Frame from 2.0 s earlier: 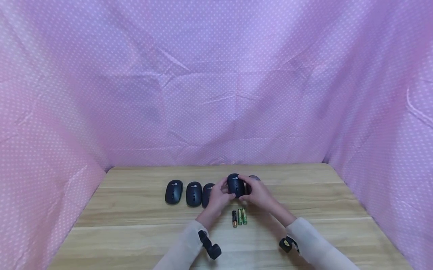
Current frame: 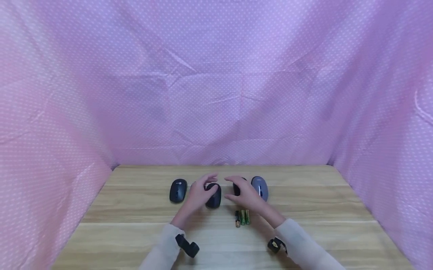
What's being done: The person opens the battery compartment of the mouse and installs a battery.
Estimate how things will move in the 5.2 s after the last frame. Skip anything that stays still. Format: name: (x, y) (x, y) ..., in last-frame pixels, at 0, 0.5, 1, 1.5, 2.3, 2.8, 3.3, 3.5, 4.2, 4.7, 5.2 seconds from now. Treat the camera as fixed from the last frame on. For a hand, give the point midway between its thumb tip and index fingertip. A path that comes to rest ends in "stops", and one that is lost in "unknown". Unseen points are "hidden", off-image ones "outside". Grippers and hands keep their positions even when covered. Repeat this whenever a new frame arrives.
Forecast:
black wireless mouse: (213, 196) (213, 195) (213, 195) (214, 195) (220, 187) (221, 175) (223, 176) (224, 175) (222, 173) (205, 166) (201, 166)
black battery cover: hidden hidden hidden hidden hidden hidden (225, 186) (226, 185) (226, 186) (220, 184) (218, 220)
left hand: (216, 182) (208, 198) (210, 197) (211, 197) (220, 188) (217, 174) (219, 167) (220, 168) (218, 167) (198, 161) (194, 161)
right hand: (224, 189) (214, 196) (212, 197) (213, 197) (220, 189) (223, 175) (222, 176) (220, 179) (221, 181) (223, 185) (222, 222)

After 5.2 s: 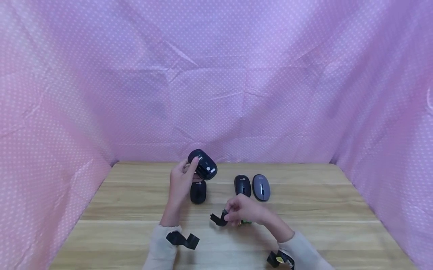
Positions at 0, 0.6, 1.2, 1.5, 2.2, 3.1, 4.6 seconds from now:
black wireless mouse: (202, 164) (209, 170) (207, 169) (205, 169) (206, 169) (206, 169) (215, 169)
black battery cover: (219, 220) (221, 232) stops
green and gold battery: (249, 216) (249, 216) (249, 216) (249, 216) (250, 214) (251, 212) (222, 179)
left hand: (195, 159) (203, 164) (201, 164) (199, 163) (200, 164) (200, 164) (210, 165)
right hand: (224, 222) (223, 229) (227, 218) (241, 212) (248, 219) (256, 216) (223, 183)

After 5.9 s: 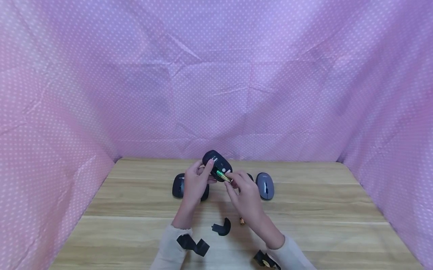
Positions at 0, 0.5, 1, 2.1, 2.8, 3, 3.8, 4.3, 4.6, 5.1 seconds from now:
black wireless mouse: (218, 166) (223, 167) (224, 168) (226, 171) (215, 167) (210, 165) (211, 166) (211, 167) (213, 167) (220, 171)
black battery cover: (223, 229) (223, 229) (223, 229) (223, 229) (223, 229) (223, 229) (222, 231) (223, 227) (224, 201) (222, 183)
green and gold battery: (224, 176) (224, 175) (223, 176) (224, 178) (213, 174) (208, 172) (210, 173) (210, 174) (212, 175) hidden
left hand: (211, 161) (217, 162) (218, 162) (221, 165) (208, 161) (202, 160) (204, 161) (204, 162) (207, 163) (214, 166)
right hand: (222, 181) (225, 173) (227, 175) (227, 178) (221, 188) (219, 204) (224, 233) (225, 232) (225, 206) (223, 188)

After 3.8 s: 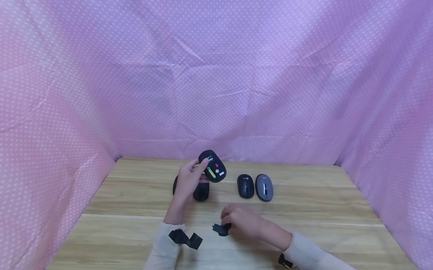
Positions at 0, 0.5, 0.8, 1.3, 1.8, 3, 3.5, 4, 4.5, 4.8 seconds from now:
black wireless mouse: (212, 166) (212, 166) (214, 167) (221, 171) (221, 169) (220, 165) (221, 164) (222, 165) (224, 168) (229, 166)
black battery cover: (222, 229) (223, 226) (225, 200) (223, 182) (223, 179) (222, 174) (224, 175) (225, 176) (226, 179) (229, 177)
left hand: (205, 161) (206, 162) (208, 162) (215, 166) (214, 163) (214, 162) (214, 160) (216, 161) (218, 164) (220, 164)
right hand: (223, 232) (224, 230) (225, 205) (224, 187) (224, 184) (225, 177) (228, 174) (228, 175) (228, 174) (232, 170)

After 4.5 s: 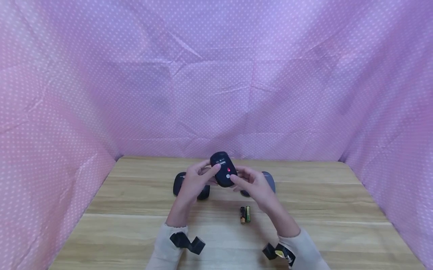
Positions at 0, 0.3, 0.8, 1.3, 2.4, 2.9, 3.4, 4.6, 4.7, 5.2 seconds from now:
black wireless mouse: (224, 169) (229, 167) (226, 169) (227, 169) (229, 181) stops
black wireless mouse: (202, 189) (202, 189) (202, 189) (202, 189) (202, 189) (202, 189) (202, 189) (201, 181) (204, 178) (216, 166)
left hand: (218, 164) (220, 164) (218, 164) (221, 167) (224, 181) (223, 180) (199, 176) (200, 181) (202, 178) (214, 165)
right hand: (229, 175) (233, 170) (234, 166) (231, 172) (232, 184) (230, 183) (208, 180) (204, 181) (206, 178) (218, 166)

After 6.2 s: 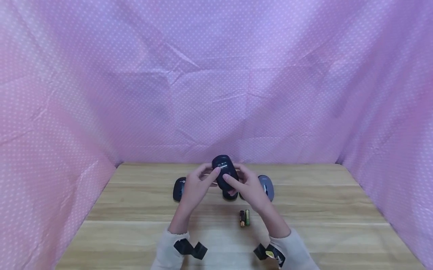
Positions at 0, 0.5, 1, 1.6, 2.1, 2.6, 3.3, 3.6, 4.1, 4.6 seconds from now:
black wireless mouse: (225, 173) (226, 172) (223, 171) (215, 168) (197, 164) (200, 166) (211, 171) stops
black battery cover: (227, 184) (229, 183) (227, 185) (218, 184) (216, 195) (222, 222) (223, 230) (222, 232) stops
left hand: (218, 169) (219, 169) (216, 168) (205, 164) (187, 160) (191, 162) (202, 165) stops
right hand: (223, 172) (223, 177) (221, 177) (219, 182) (218, 195) (223, 221) (222, 227) (222, 226) (238, 213) (245, 220)

